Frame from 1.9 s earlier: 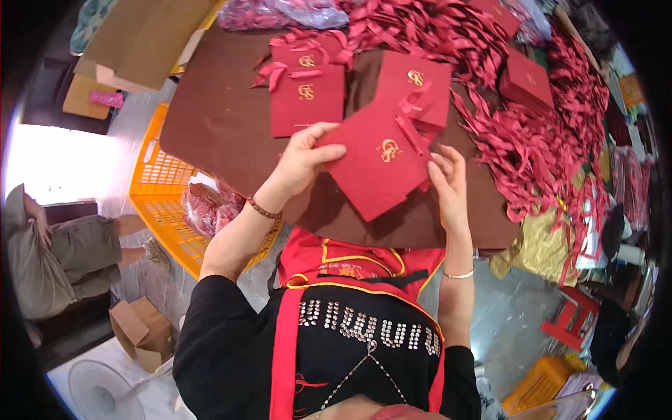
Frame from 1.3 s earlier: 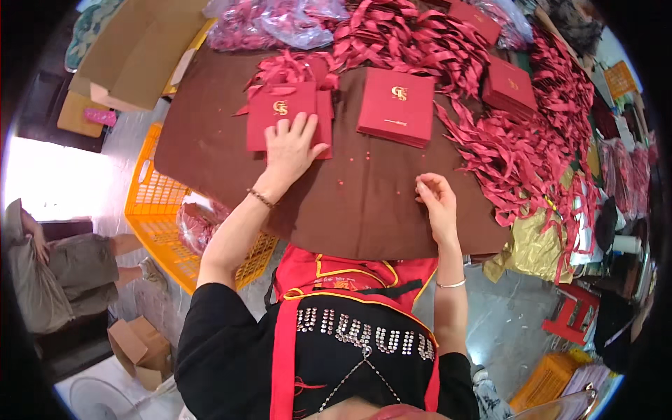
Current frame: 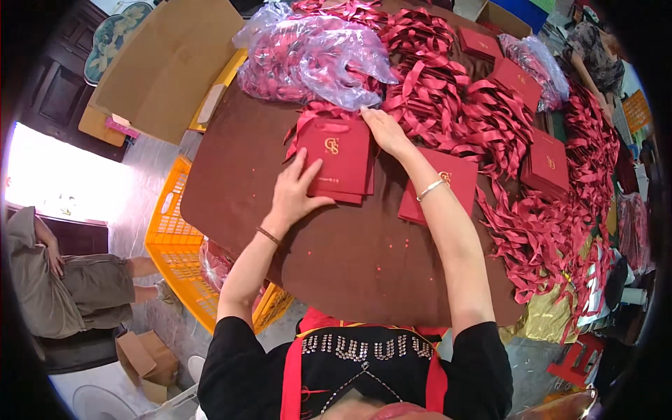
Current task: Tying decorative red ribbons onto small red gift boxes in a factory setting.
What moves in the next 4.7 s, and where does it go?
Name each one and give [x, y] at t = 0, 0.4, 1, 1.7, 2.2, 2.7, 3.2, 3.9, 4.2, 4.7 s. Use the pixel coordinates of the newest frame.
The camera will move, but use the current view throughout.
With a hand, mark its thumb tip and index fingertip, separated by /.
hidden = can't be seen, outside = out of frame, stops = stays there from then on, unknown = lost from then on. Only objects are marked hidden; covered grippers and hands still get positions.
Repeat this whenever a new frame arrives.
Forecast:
red paper gift bag with gold logo: [446, 185] [446, 185] [437, 186] [453, 255] [441, 271] [445, 266] [443, 265] [443, 265] [441, 265] [437, 271]
red satin ribbon: hidden hidden hidden hidden hidden [503, 117] [398, 230] [356, 259] [358, 258] [362, 257]
left hand: [328, 201]/[315, 159] [320, 195]/[315, 152] [372, 202]/[368, 175] [418, 271]/[429, 254] [511, 251]/[515, 250] [496, 129]/[500, 135] [394, 230]/[394, 230] [407, 251]/[407, 242] [406, 247]/[406, 243] [413, 244]/[412, 239]
right hand: [362, 107]/[362, 116] [354, 121]/[360, 114] [464, 200]/[472, 182] [458, 277]/[477, 258] [454, 281]/[467, 267] [471, 265]/[479, 254] [477, 247]/[480, 236] [470, 241]/[471, 231] [458, 247]/[467, 231] [452, 250]/[460, 238]

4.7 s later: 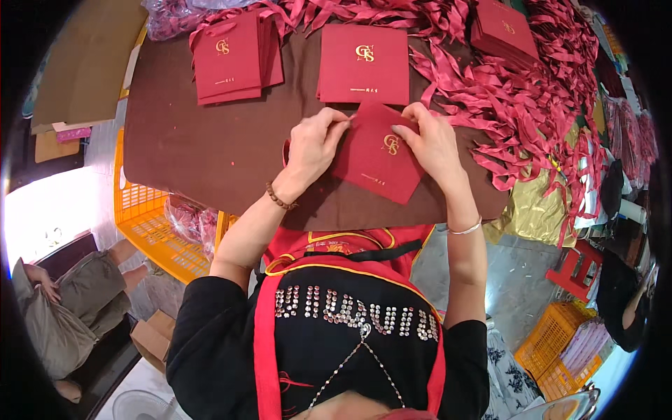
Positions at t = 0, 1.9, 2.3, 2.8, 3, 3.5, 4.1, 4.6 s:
red paper gift bag with gold logo: [382, 153] [373, 176] [373, 178] [370, 181] [367, 182] [364, 191] [348, 199] [355, 187]
red satin ribbon: [287, 153] [290, 143] [290, 143] [287, 146] [287, 147] [303, 195] [307, 181] [305, 161]
left hand: [345, 126]/[343, 121] [363, 137]/[361, 134] [364, 143]/[361, 142] [360, 146]/[357, 143] [359, 144]/[357, 138] [348, 153]/[340, 153] [358, 128]/[356, 130] [311, 116]/[297, 104]
right hand: [399, 128]/[405, 113] [382, 146]/[379, 133] [381, 150]/[377, 132] [379, 153]/[374, 134] [376, 155]/[373, 134] [366, 168]/[364, 151] [353, 176]/[347, 161] [385, 165]/[389, 142]

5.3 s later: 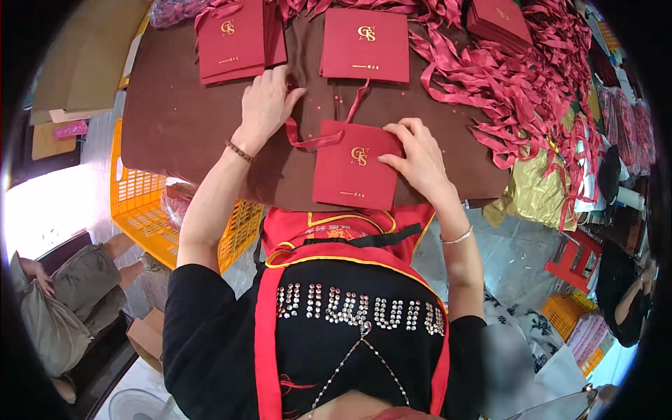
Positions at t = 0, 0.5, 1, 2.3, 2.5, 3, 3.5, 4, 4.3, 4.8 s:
red paper gift bag with gold logo: [357, 166] [356, 165] [356, 165] [358, 171] [354, 172] [355, 170] [355, 170] [345, 178] [344, 181] [353, 182]
red satin ribbon: [298, 142] [303, 141] [303, 141] [349, 100] [349, 96] [339, 98] [337, 139] [336, 178] [335, 180] [341, 188]
left hand: [291, 86]/[283, 79] [297, 93]/[288, 84] [302, 87]/[296, 84] [365, 140]/[362, 138] [368, 150]/[370, 143] [370, 149]/[373, 129] [361, 153]/[362, 140] [362, 138]/[355, 145] [365, 140]/[365, 148] [367, 143]/[362, 150]
right hand: [385, 158]/[390, 129] [387, 152]/[397, 135] [388, 149]/[396, 138] [382, 148]/[384, 139] [386, 149]/[387, 139] [385, 153]/[386, 139] [378, 159]/[379, 143] [371, 157]/[373, 139] [370, 159]/[376, 142] [376, 162]/[378, 148]

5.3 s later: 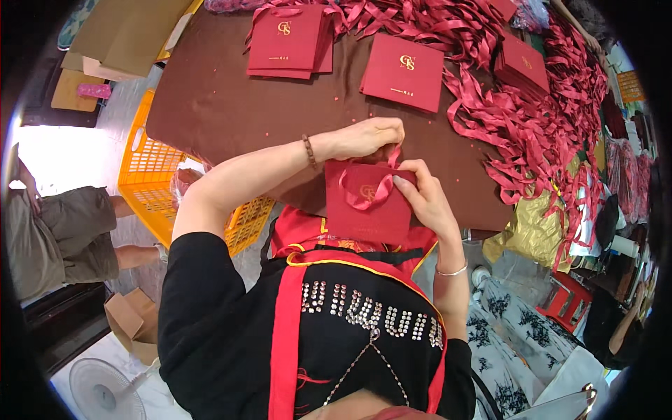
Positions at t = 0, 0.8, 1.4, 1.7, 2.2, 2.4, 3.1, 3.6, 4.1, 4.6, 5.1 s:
red paper gift bag with gold logo: [368, 202] [437, 194] [411, 168] [414, 167] [414, 167] [414, 167] [408, 171] [405, 182] [402, 181] stops
red satin ribbon: [362, 204] [486, 141] [431, 122] stops
red satin ribbon: hidden hidden [470, 133] [431, 142] [396, 150] [395, 152] [379, 158] [325, 163] [351, 149] [327, 137] [329, 138]
left hand: [401, 137]/[398, 147] [409, 163]/[408, 139] [379, 133]/[379, 129] [417, 131]/[418, 147] [366, 130]/[389, 139] [370, 141]/[387, 136] [366, 148]/[372, 143] [383, 151]/[384, 147] [356, 130]/[357, 130] [391, 144]/[387, 142] [388, 150]/[387, 148]
right hand: [395, 182]/[398, 170] [471, 150]/[452, 135] [494, 143]/[495, 140] [412, 184]/[409, 172] [365, 182]/[361, 173] [357, 184]/[352, 175] [407, 154]/[418, 130] [409, 155]/[418, 147] [407, 154]/[411, 145] stops

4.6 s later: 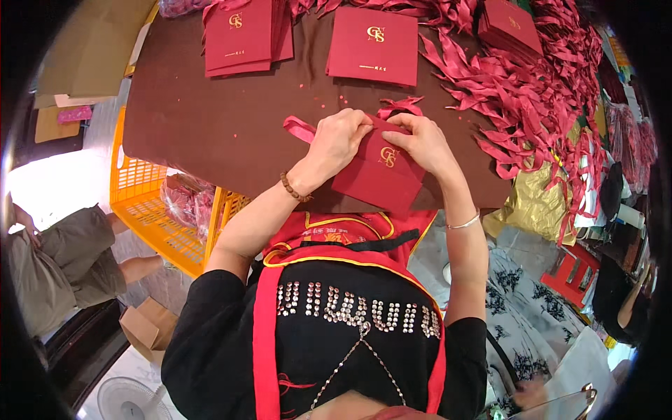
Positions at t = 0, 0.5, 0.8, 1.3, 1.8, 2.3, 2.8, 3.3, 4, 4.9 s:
red paper gift bag with gold logo: [383, 166] [381, 168] [382, 171] [379, 168] [377, 170] [377, 167] [377, 164] [374, 165] [371, 170] [359, 161]
red satin ribbon: [298, 128] [300, 129] [306, 125] [298, 123] [301, 120] [302, 119] [303, 117] [301, 112] [313, 110] [313, 133]
left hand: [368, 126]/[364, 123] [366, 132]/[364, 131] [369, 134]/[370, 131] [359, 138]/[362, 131] [367, 136]/[363, 132] [368, 136]/[360, 135] [364, 134]/[357, 131] [364, 128]/[353, 127] [364, 140]/[363, 136] [345, 117]/[340, 113]
right hand: [386, 135]/[389, 124] [387, 137]/[389, 125] [388, 137]/[390, 126] [391, 137]/[386, 127] [384, 143]/[383, 130] [384, 141]/[385, 124] [387, 138]/[386, 122] [383, 139]/[385, 120] [381, 138]/[378, 123] [359, 130]/[355, 110]

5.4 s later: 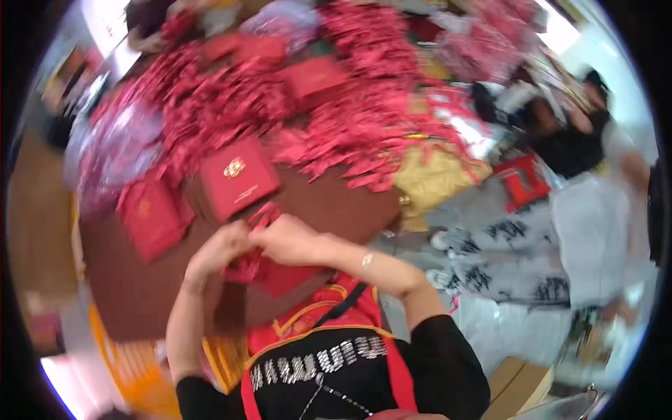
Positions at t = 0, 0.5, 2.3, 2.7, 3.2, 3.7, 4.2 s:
red satin ribbon: [242, 273] [250, 276] [240, 271] [243, 273] [244, 274] [246, 277] [279, 284]
left hand: [253, 248]/[249, 250] [261, 239]/[258, 245] [285, 256]/[283, 252] [286, 247]/[282, 246] [286, 245]/[283, 247] [286, 248]/[284, 244] [276, 240]/[277, 248]
right hand: [265, 252]/[258, 245] [270, 255]/[261, 248] [300, 245]/[301, 227] [301, 246]/[301, 230] [299, 241]/[300, 231] [300, 245]/[297, 235] [292, 247]/[288, 240]

